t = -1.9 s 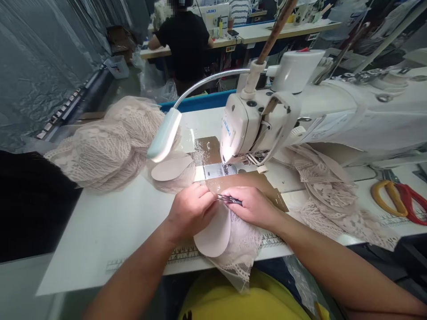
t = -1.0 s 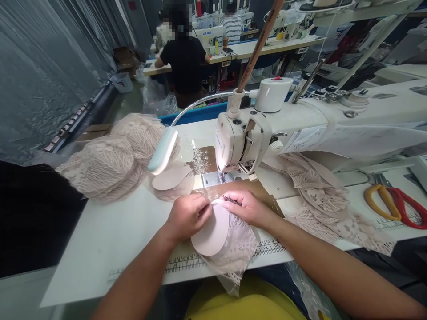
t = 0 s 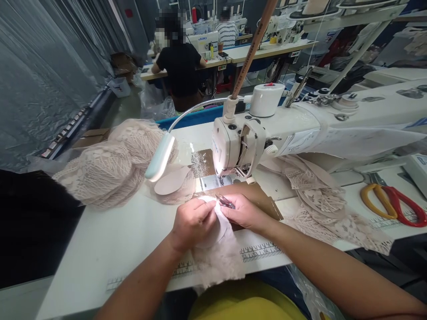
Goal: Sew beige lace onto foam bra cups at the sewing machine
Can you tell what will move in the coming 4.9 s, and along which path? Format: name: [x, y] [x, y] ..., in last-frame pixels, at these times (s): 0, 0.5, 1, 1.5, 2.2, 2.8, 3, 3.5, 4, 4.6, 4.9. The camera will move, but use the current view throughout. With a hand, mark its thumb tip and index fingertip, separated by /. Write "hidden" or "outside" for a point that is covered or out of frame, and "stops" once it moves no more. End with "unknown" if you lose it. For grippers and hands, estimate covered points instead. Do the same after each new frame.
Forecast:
small black thread snips: [226, 203] [233, 200] [233, 204] [225, 199] [226, 207] [216, 230] [222, 238] [220, 196] [213, 200] [214, 202] [213, 204]
foam bra cup with beige lace: [218, 238] [219, 235] [217, 235] [218, 243] [221, 248] [218, 247] [229, 245] [251, 241] [245, 240] stops
foam bra cup with beige lace: [172, 183] [172, 183] [172, 183] [172, 183] [172, 183] [191, 188] [190, 190] [194, 229] [188, 243] [195, 243] [197, 245]
left hand: [211, 207]/[216, 205] [208, 208]/[212, 208] [204, 209]/[193, 222] [214, 210]/[213, 211] [219, 210]/[211, 221] [192, 183]/[191, 175] [190, 188]/[189, 173] [188, 197]/[182, 204] [204, 210]/[202, 206] [205, 210]/[201, 218] [207, 212]/[198, 221]
right hand: [217, 206]/[223, 212] [225, 201]/[231, 208] [222, 209]/[231, 214] [224, 199]/[221, 204] [219, 208]/[214, 212] [220, 229]/[209, 226] [232, 234]/[230, 238] [212, 208]/[207, 194] [203, 207]/[201, 210] [209, 207]/[205, 204] [205, 207]/[205, 210]

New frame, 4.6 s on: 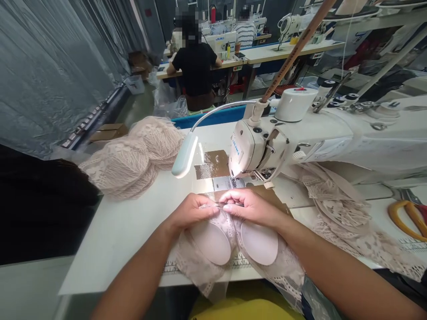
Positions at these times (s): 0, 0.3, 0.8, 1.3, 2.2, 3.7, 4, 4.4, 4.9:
small black thread snips: [228, 204] [227, 205] [230, 205] [229, 205] [229, 205] [226, 205] [225, 208] [220, 209] [257, 209]
foam bra cup with beige lace: [262, 244] [262, 244] [262, 244] [262, 244] [262, 244] [262, 244] [262, 244] [262, 244] [262, 253]
foam bra cup with beige lace: [209, 242] [212, 243] [211, 244] [212, 245] [206, 233] [209, 240] [208, 245] [208, 249] [206, 242]
left hand: [220, 210]/[214, 218] [222, 213]/[211, 221] [222, 215]/[213, 220] [225, 216]/[220, 221] [206, 213]/[203, 210] [221, 212]/[217, 218] [224, 217]/[212, 222] [225, 220]/[210, 225] [191, 181]/[206, 195]
right hand: [223, 207]/[219, 204] [220, 207]/[219, 210] [224, 210]/[222, 209] [219, 206]/[216, 201] [220, 210]/[222, 207] [219, 207]/[221, 210] [221, 211]/[220, 210] [217, 211]/[220, 215] [248, 219]/[244, 204]

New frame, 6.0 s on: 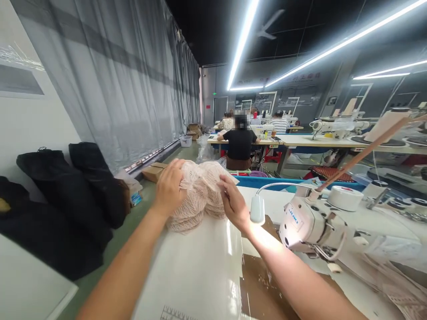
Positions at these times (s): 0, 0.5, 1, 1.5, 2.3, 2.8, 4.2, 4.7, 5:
small black thread snips: [303, 289] [283, 273] outside outside outside outside outside stops
foam bra cup with beige lace: [215, 179] [217, 188] stops
foam bra cup with beige lace: [187, 184] [188, 195] [185, 195] stops
foam bra cup with beige lace: hidden hidden hidden outside outside outside [255, 316] [184, 254] [184, 254]
left hand: [184, 186]/[189, 182] [197, 196]/[192, 182] unknown
right hand: [224, 194]/[217, 186] [289, 272]/[274, 267] outside outside outside outside outside unknown

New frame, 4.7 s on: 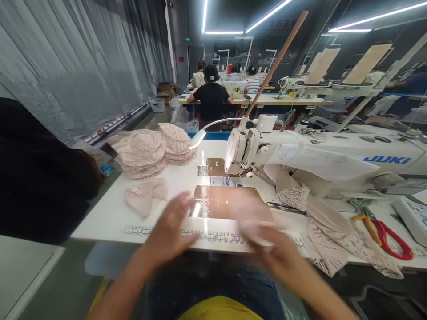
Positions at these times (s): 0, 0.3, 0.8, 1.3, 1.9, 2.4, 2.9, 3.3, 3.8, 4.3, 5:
foam bra cup with beige lace: [229, 261] [230, 264] [227, 275] [222, 280] [226, 278] [222, 274] [221, 240] [225, 246] [222, 231] [220, 223] [225, 226]
left hand: [191, 231]/[192, 201] [212, 257]/[219, 255] [219, 276]/[219, 236] [196, 310]/[224, 277] [224, 272]/[225, 270] [210, 256]/[216, 272] [227, 267]/[224, 253] [215, 253]/[216, 221] [214, 227]/[219, 219] [215, 212]/[217, 220] [220, 217]/[219, 224]

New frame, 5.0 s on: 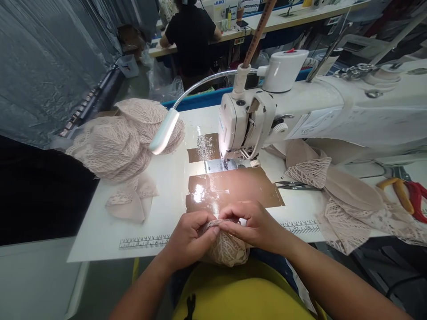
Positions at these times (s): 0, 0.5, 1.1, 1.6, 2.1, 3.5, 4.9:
foam bra cup with beige lace: [225, 244] [225, 242] [215, 222] [207, 181] [208, 183] [143, 200] [143, 200]
left hand: [219, 228]/[219, 233] [218, 220]/[217, 228] [203, 200]/[202, 205] [230, 185]/[229, 190] [227, 177]/[231, 172] [163, 222]/[153, 191] [176, 237]/[169, 202]
right hand: [222, 224]/[221, 223] [226, 216]/[220, 214] [239, 199]/[238, 202] [240, 182]/[232, 186] [239, 179]/[229, 176] [234, 179]/[226, 174] unknown

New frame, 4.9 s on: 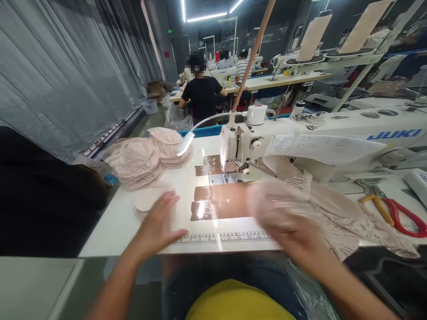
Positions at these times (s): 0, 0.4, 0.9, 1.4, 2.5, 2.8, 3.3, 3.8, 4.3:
foam bra cup with beige lace: hidden [220, 229] [223, 262] [218, 251] [220, 258] [221, 254] [220, 238] [228, 239] [222, 252]
left hand: [183, 231]/[180, 201] [184, 226]/[188, 225] [198, 231]/[204, 201] [209, 238]/[207, 233] [207, 233]/[210, 235] [209, 235]/[198, 239] [189, 229]/[191, 213] [210, 244]/[204, 250] [215, 244]/[214, 235]

